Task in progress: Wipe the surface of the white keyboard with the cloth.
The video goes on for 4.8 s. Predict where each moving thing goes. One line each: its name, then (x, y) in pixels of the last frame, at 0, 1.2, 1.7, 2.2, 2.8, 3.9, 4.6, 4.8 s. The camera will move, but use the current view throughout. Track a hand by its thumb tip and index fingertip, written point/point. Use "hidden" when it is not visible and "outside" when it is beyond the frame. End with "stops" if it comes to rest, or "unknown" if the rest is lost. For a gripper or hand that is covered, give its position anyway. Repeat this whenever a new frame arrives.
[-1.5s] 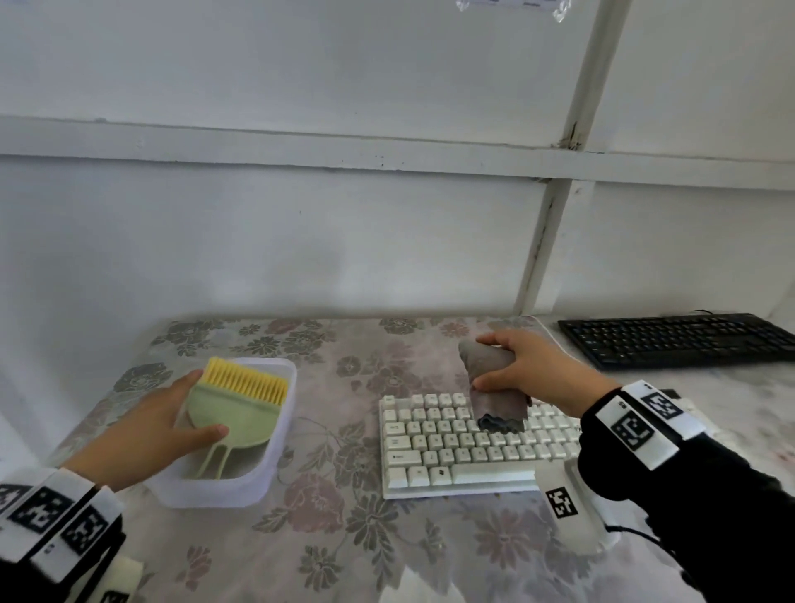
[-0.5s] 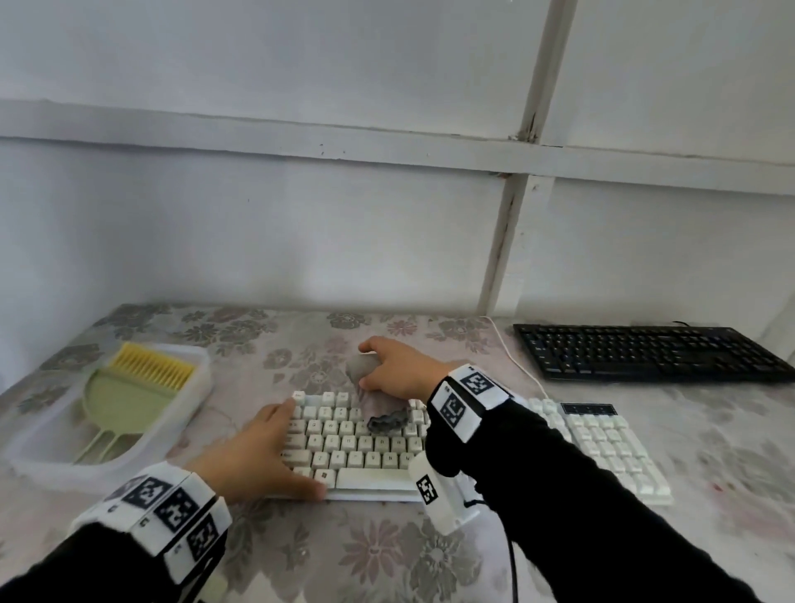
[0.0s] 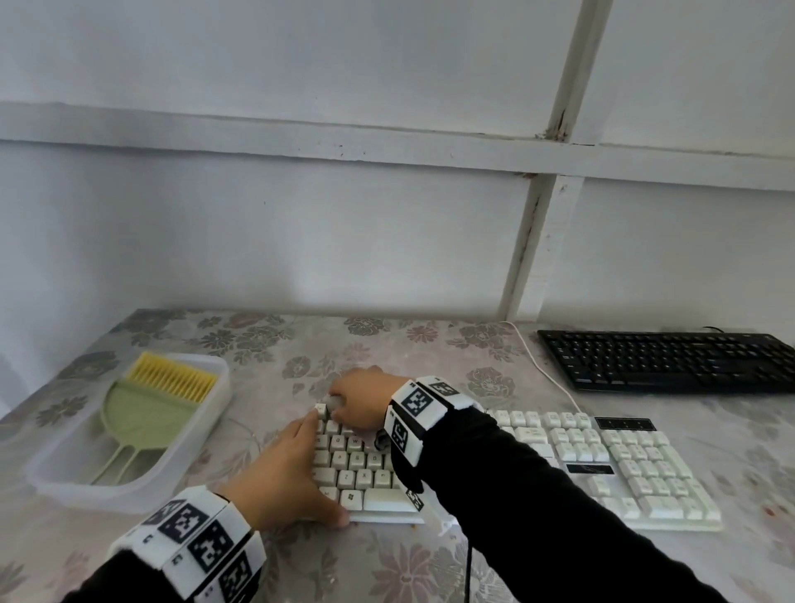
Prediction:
grey cloth: (335, 402) (553, 415) (616, 406) (651, 424) (388, 386) (586, 401) (521, 372) (370, 387)
left hand: (360, 509)/(323, 390) (355, 514)/(318, 402) (355, 527)/(323, 407) (354, 517)/(322, 404) (362, 522)/(328, 403) (359, 522)/(325, 403) (360, 524)/(325, 399) (355, 519)/(322, 399)
right hand: (335, 406)/(346, 408) (555, 413)/(532, 407) (624, 405)/(593, 398) (665, 422)/(631, 426) (394, 381)/(384, 383) (596, 395)/(571, 394) (505, 368)/(507, 376) (366, 389)/(361, 389)

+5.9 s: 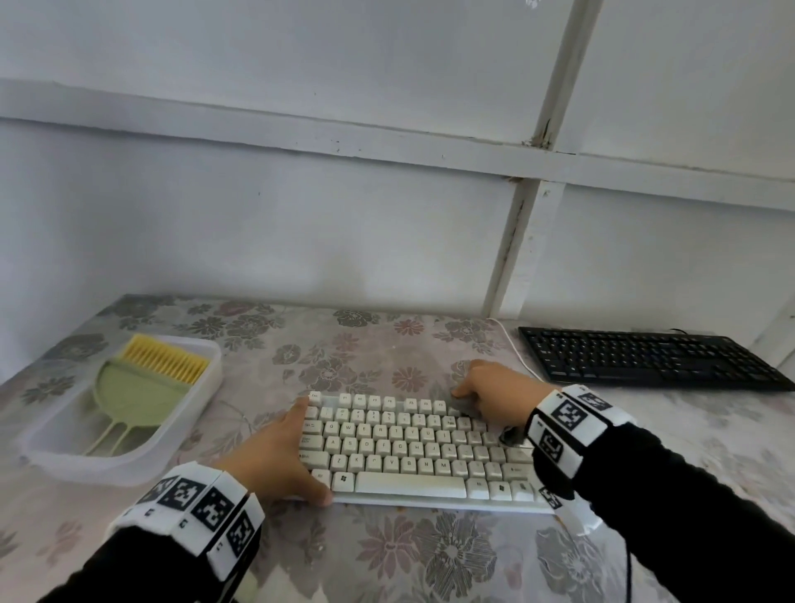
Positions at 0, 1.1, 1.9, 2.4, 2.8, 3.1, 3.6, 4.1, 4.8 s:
grey cloth: (465, 405) (439, 403) (341, 401) (434, 404) (489, 403) (513, 409) (577, 415) (503, 413) (475, 410)
right hand: (471, 398)/(474, 409) (460, 406)/(455, 417) (364, 398)/(341, 399) (455, 407)/(432, 405) (481, 403)/(476, 403) (518, 406)/(503, 410) (574, 406)/(559, 405) (497, 413)/(487, 409) (481, 419)/(472, 410)

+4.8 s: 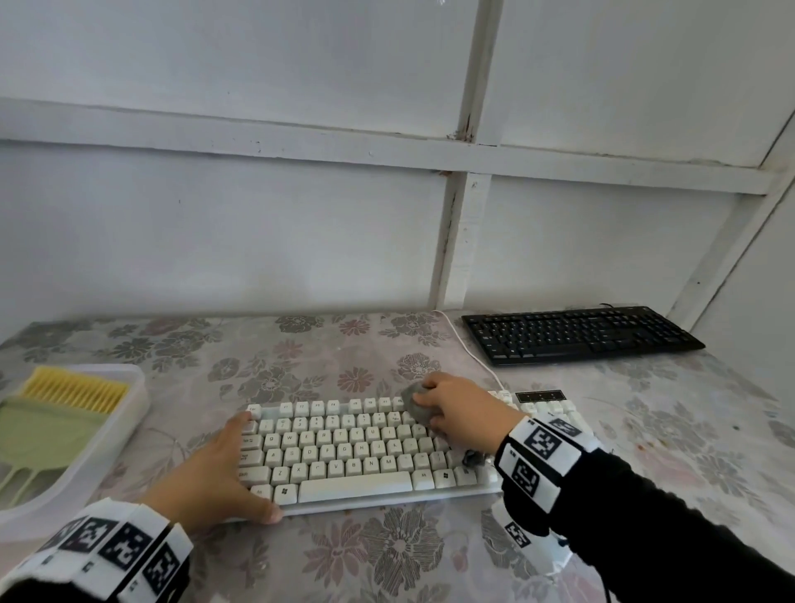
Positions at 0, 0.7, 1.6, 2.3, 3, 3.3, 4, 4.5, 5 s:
grey cloth: (419, 403) (528, 396) (549, 392) (541, 376) (252, 427) (314, 426) (269, 430) (391, 417) (252, 435)
left hand: (288, 521)/(255, 408) (290, 539)/(259, 409) (285, 517)/(252, 407) (288, 512)/(250, 398) (275, 505)/(250, 400) (276, 511)/(251, 397) (272, 515)/(258, 415) (272, 517)/(264, 413) (273, 510)/(258, 411)
right hand: (424, 411)/(417, 403) (542, 400)/(530, 406) (555, 396)/(546, 401) (544, 377)/(545, 393) (282, 438)/(266, 438) (336, 425)/(320, 436) (297, 429)/(279, 434) (403, 414)/(393, 429) (280, 436)/(264, 438)

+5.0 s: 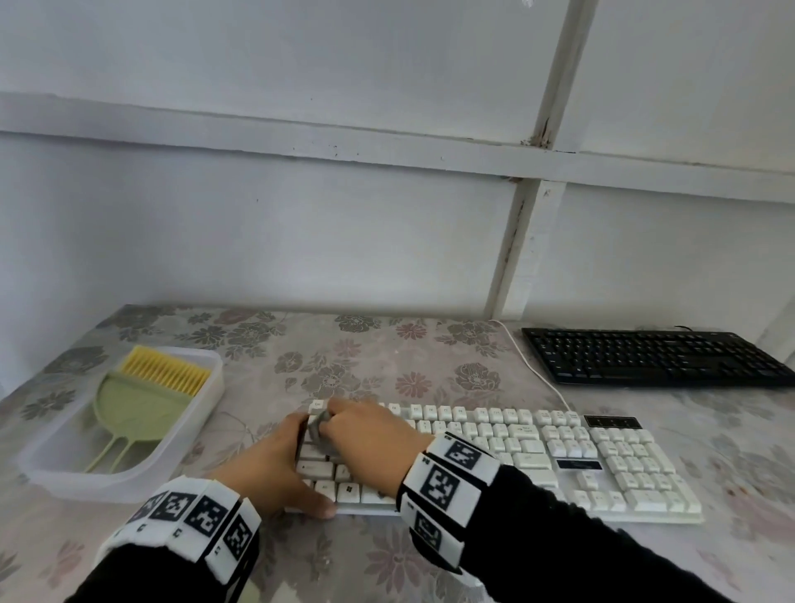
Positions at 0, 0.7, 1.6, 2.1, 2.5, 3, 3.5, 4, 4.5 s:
grey cloth: (319, 430) (435, 429) (421, 425) (536, 426) (439, 427) (561, 425) (584, 440) (667, 436) (616, 437)
left hand: (336, 507)/(322, 407) (339, 513)/(321, 402) (340, 512)/(323, 403) (341, 516)/(322, 404) (340, 517)/(323, 405) (341, 522)/(325, 406) (346, 529)/(329, 407) (345, 534)/(331, 406) (344, 539)/(333, 407)
right hand: (346, 434)/(330, 434) (458, 433)/(432, 430) (435, 427)/(418, 427) (548, 425)/(526, 434) (461, 430)/(441, 432) (578, 427)/(544, 420) (610, 445)/(554, 423) (668, 430)/(635, 424) (628, 432)/(595, 418)

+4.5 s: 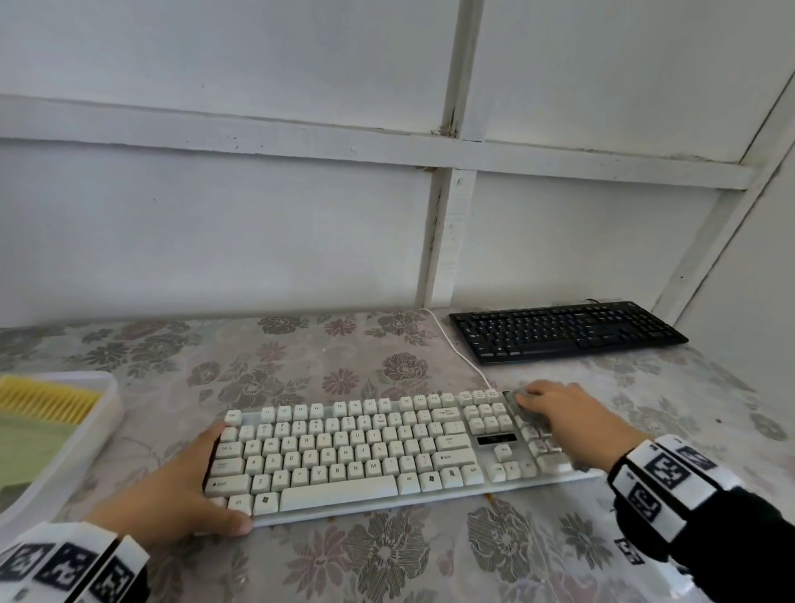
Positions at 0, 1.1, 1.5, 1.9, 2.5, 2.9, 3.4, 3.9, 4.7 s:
grey cloth: (528, 408) (531, 389) (236, 444) (240, 450) (334, 438) (225, 452) (345, 440) (236, 447) (356, 442)
left hand: (249, 555)/(249, 416) (261, 533)/(242, 414) (258, 528)/(228, 412) (254, 523)/(237, 415) (254, 529)/(241, 416) (254, 519)/(232, 411) (254, 526)/(239, 417) stops
right hand: (537, 402)/(510, 393) (541, 392)/(516, 389) (273, 442)/(247, 445) (271, 453)/(254, 454) (352, 434)/(339, 449) (257, 456)/(240, 456) (365, 439)/(351, 464) (260, 446)/(251, 445) (375, 440)/(353, 436)

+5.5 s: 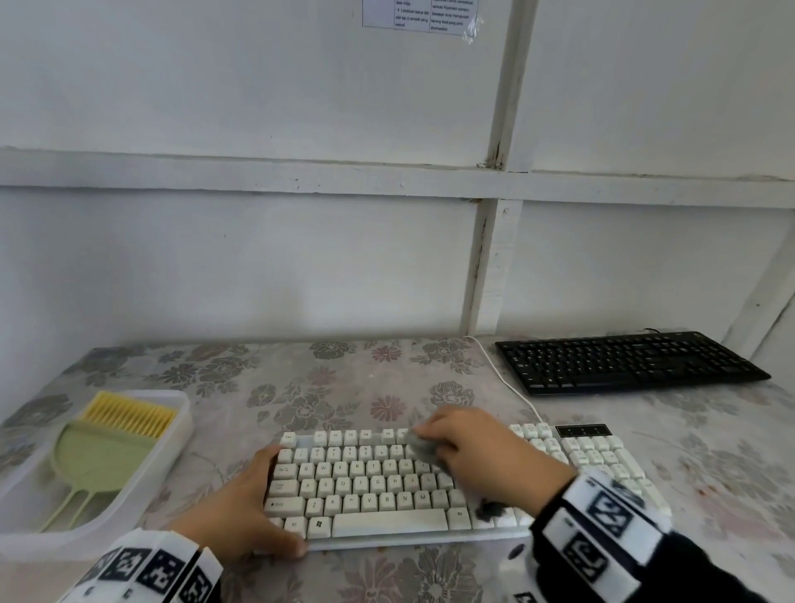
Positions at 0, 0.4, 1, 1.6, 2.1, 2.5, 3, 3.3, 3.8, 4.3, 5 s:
grey cloth: (426, 449) (442, 463) (387, 458) (468, 469) (544, 448) (607, 469) (573, 455) (539, 464) (639, 451) (532, 463) (558, 447)
left hand: (311, 547)/(294, 437) (314, 545)/(295, 436) (309, 551)/(293, 437) (312, 547)/(297, 438) (312, 548)/(299, 438) (319, 559)/(300, 439) (305, 576)/(300, 442) (306, 578)/(301, 442) (309, 570)/(303, 438) (314, 565)/(300, 434) (315, 549)/(300, 440)
right hand: (420, 444)/(412, 452) (453, 462)/(438, 470) (394, 455)/(389, 465) (492, 470)/(476, 484) (550, 446)/(525, 446) (619, 466)/(576, 458) (564, 445)/(556, 456) (556, 463)/(537, 468) (660, 450)/(627, 447) (549, 459)/(533, 470) (570, 447)/(538, 444)

